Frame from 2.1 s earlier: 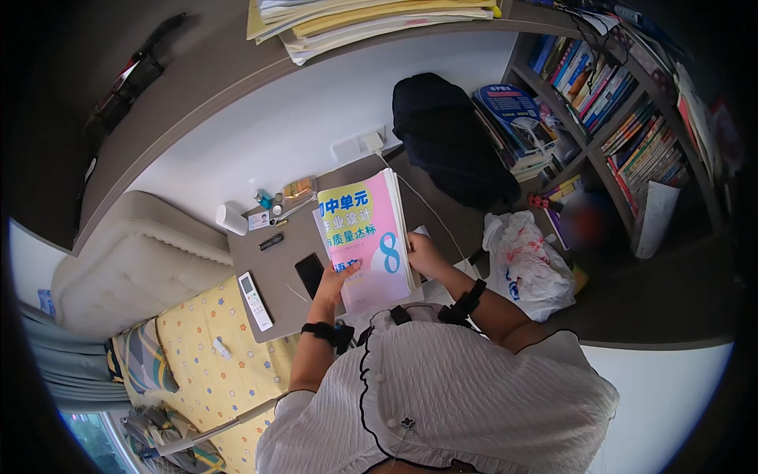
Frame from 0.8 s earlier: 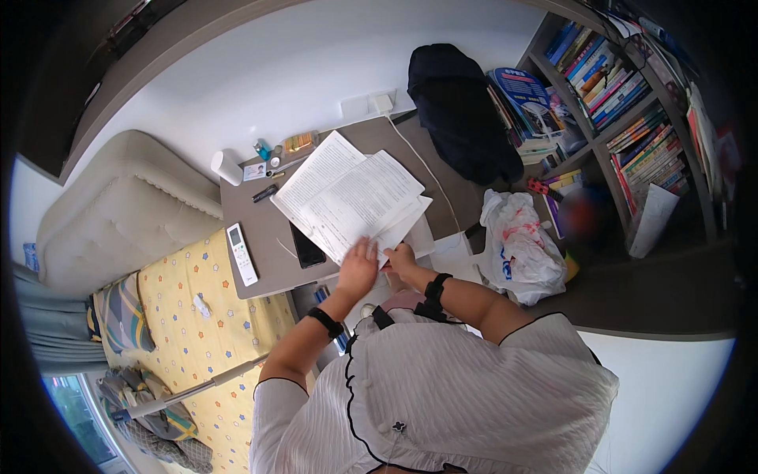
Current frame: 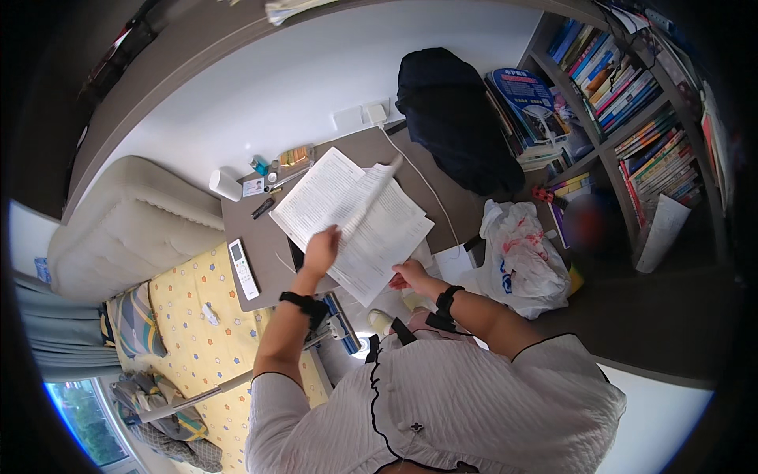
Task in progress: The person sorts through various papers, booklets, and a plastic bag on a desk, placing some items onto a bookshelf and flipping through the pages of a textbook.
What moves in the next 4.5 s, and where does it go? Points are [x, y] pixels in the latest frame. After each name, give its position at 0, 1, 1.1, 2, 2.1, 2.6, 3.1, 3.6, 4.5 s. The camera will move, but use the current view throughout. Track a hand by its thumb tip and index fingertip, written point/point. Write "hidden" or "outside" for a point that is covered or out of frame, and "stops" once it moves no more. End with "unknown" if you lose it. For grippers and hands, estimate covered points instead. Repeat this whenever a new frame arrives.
left hand: [337, 237]/[335, 229] [372, 264]/[365, 244] [364, 258]/[358, 246] [300, 209]/[299, 197] [300, 206]/[299, 195] [350, 209]/[340, 190] [358, 222]/[349, 203] [358, 217]/[347, 201] [375, 287]/[377, 266]

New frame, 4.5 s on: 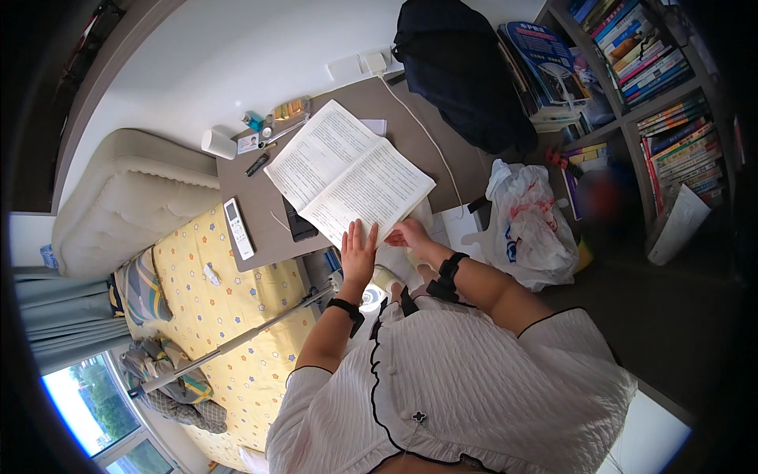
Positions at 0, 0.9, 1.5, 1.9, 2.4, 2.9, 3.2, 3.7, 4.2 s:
pink workbook with a large 8: [349, 175] [347, 176] [347, 177] [348, 174] [350, 172] [345, 167] [337, 167] [326, 167] [321, 161]
left hand: [372, 246]/[375, 225] [375, 233]/[374, 216] [309, 189]/[307, 185] [324, 181]/[314, 165] [377, 202]/[375, 176] [370, 195]/[367, 171] [357, 208]/[358, 187] [317, 186]/[327, 180] [315, 187]/[313, 200]
right hand: [392, 222]/[387, 228] [402, 213]/[401, 215] [394, 217]/[381, 208] [397, 216]/[382, 208] [399, 221]/[390, 212] [398, 212]/[399, 209] [379, 198]/[383, 193] [335, 156]/[336, 154] [319, 141]/[321, 138]

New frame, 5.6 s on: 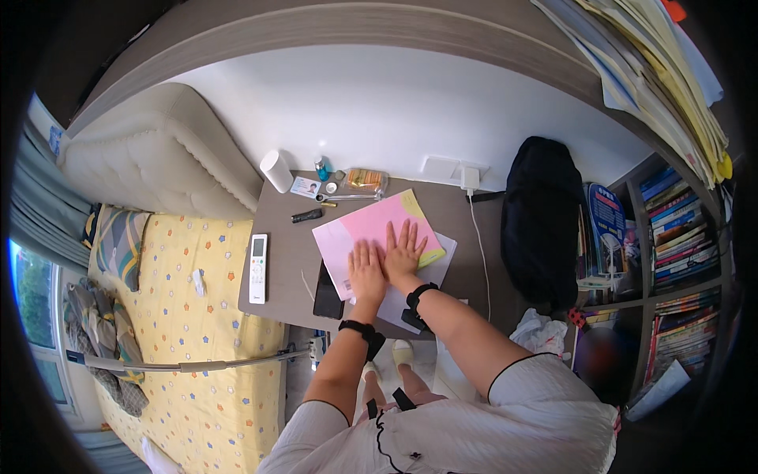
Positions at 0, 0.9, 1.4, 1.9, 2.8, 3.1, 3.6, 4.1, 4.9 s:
pink workbook with a large 8: [377, 241] [379, 236] [380, 273] [383, 291] [289, 318] [253, 352] [291, 356] [410, 299] [348, 277]
folded white test paper: [426, 273] [426, 273] [426, 273] [426, 273] [426, 273] [426, 273] [441, 289] [524, 312] [445, 380]
white tissue: [448, 330] [448, 330] [448, 330] [448, 330] [447, 322] [429, 307] [368, 252] [368, 252] hidden
left hand: [375, 262]/[363, 244] [386, 277]/[375, 251] [349, 279]/[352, 270] [354, 304]/[358, 298] [277, 352]/[276, 347] [256, 382]/[254, 375] [289, 388]/[286, 379] [390, 315]/[390, 313] [374, 335]/[372, 324]
right hand: [381, 247]/[390, 224] [411, 264]/[403, 247] [434, 257]/[432, 252] [472, 274]/[428, 288] [441, 328]/[460, 318] [421, 311]/[429, 304] [446, 275]/[453, 271] [531, 308]/[534, 300] [459, 330]/[454, 330]

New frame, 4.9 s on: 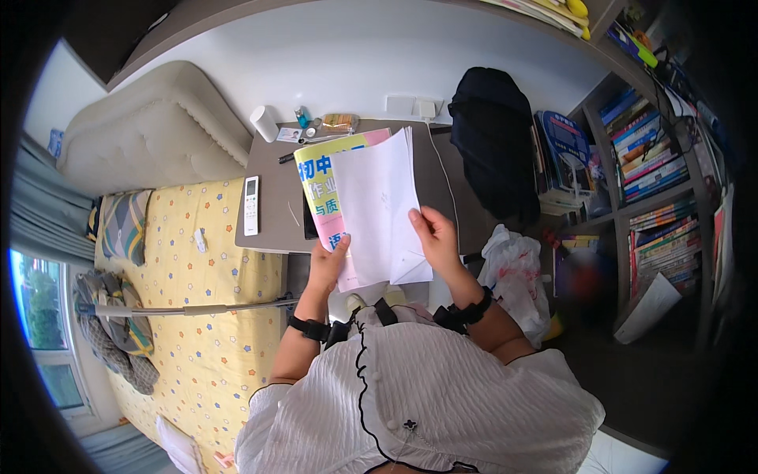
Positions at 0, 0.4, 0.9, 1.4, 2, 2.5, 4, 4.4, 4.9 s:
pink workbook with a large 8: [322, 190] [304, 191] [400, 151] [333, 101] [350, 106] [325, 181] [356, 195] [356, 197] [407, 163]
folded white test paper: [379, 213] [245, 301] [139, 335] [244, 254] [230, 261] [358, 252] [413, 224] [423, 224] [496, 228]
left hand: [347, 238]/[346, 232] [337, 238]/[342, 227] [339, 233]/[350, 223] [334, 239]/[343, 228] [335, 237]/[337, 226] [340, 236]/[338, 233] [355, 235]/[364, 242] [364, 244]/[363, 242] [373, 234]/[374, 233]
right hand: [413, 215]/[412, 221] [423, 201]/[410, 205] [383, 214]/[381, 206] [430, 195]/[432, 187] [423, 194]/[419, 186] [412, 218]/[403, 213] [401, 233]/[402, 231] [404, 237]/[417, 229] [428, 237]/[421, 226]

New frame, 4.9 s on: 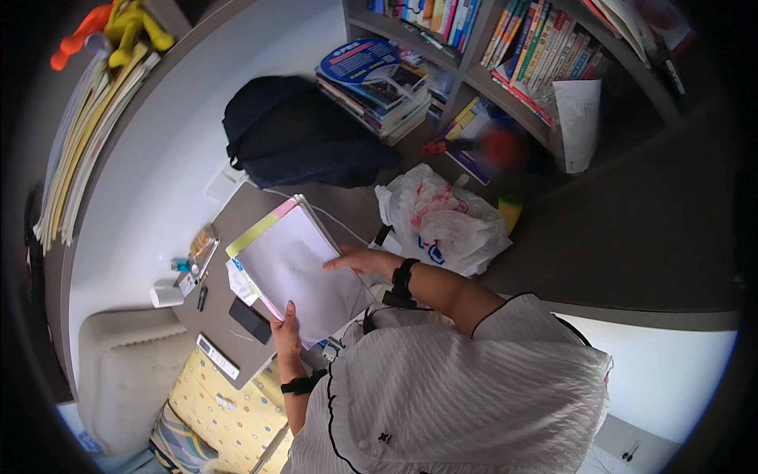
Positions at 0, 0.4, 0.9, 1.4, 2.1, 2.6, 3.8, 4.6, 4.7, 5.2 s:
pink workbook with a large 8: [258, 231] [312, 166] [393, 145] [278, 141] [168, 171] [220, 165] [401, 183] [364, 161] [346, 161] [277, 168]
folded white test paper: [303, 270] [332, 232] [388, 220] [304, 209] [223, 238] [259, 231] [405, 238] [364, 221] [351, 221] [295, 231]
white plastic bag with red and blue print: [443, 220] [443, 220] [443, 220] [436, 220] [328, 225] [238, 234] stops
red toy guitar: [488, 147] [488, 147] [488, 147] [488, 147] [488, 147] [488, 147] [488, 147] [488, 147] [488, 147] [476, 168]
purple and yellow workbook: [469, 136] [469, 136] [469, 136] [469, 136] [469, 136] [469, 136] [466, 158] [468, 175] [457, 177] [457, 177]
left hand: [290, 304]/[292, 301] [317, 269]/[315, 260] [349, 246]/[353, 240] [271, 255]/[274, 246] [217, 287]/[218, 271] [245, 277]/[246, 266] [370, 247]/[366, 239] [330, 245]/[331, 242] [320, 248]/[321, 245] [280, 267]/[282, 264]
right hand: [327, 265]/[319, 257] [365, 236]/[358, 223] [410, 244]/[408, 231] [453, 244]/[483, 230] [352, 239]/[349, 228] [362, 228]/[361, 214] [481, 170]/[476, 169] [475, 191]/[470, 187] [458, 188]/[452, 188] [451, 200]/[458, 204]

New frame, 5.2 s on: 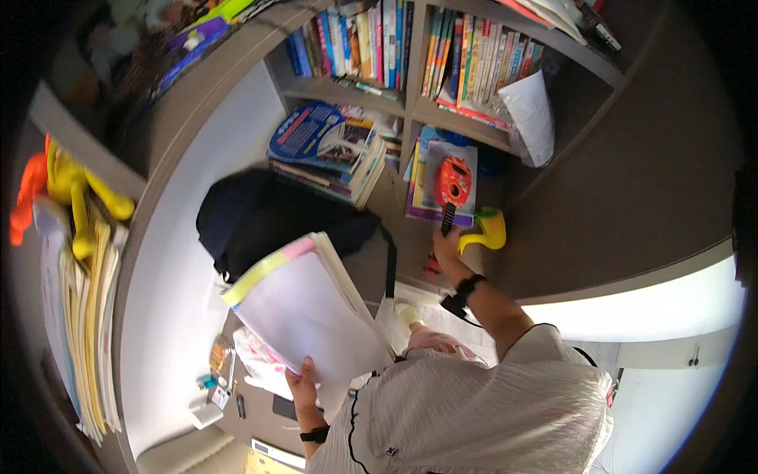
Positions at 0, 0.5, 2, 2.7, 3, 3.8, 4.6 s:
pink workbook with a large 8: [268, 267] [213, 281] [264, 248] [283, 232] [308, 218] [277, 231] [328, 213]
folded white test paper: [308, 320] [271, 336] [308, 298] [316, 288] [336, 282] [315, 287] [351, 278]
red toy guitar: [451, 196] [347, 339] [275, 343] stops
white English ABC notebook: [450, 166] [450, 166] [449, 182] [448, 198] [447, 217] [430, 202] [445, 181]
left hand: [309, 359]/[308, 354] [281, 377]/[275, 364] [304, 350]/[301, 343] [309, 339]/[307, 332] [316, 332]/[315, 325] [307, 336]/[300, 326] [330, 321]/[327, 314]
right hand: [438, 231]/[445, 232] [353, 337]/[344, 324] [453, 206]/[464, 201] [445, 220]/[448, 218] [442, 235]/[449, 233] [427, 219]/[436, 212] [444, 196]/[447, 194]

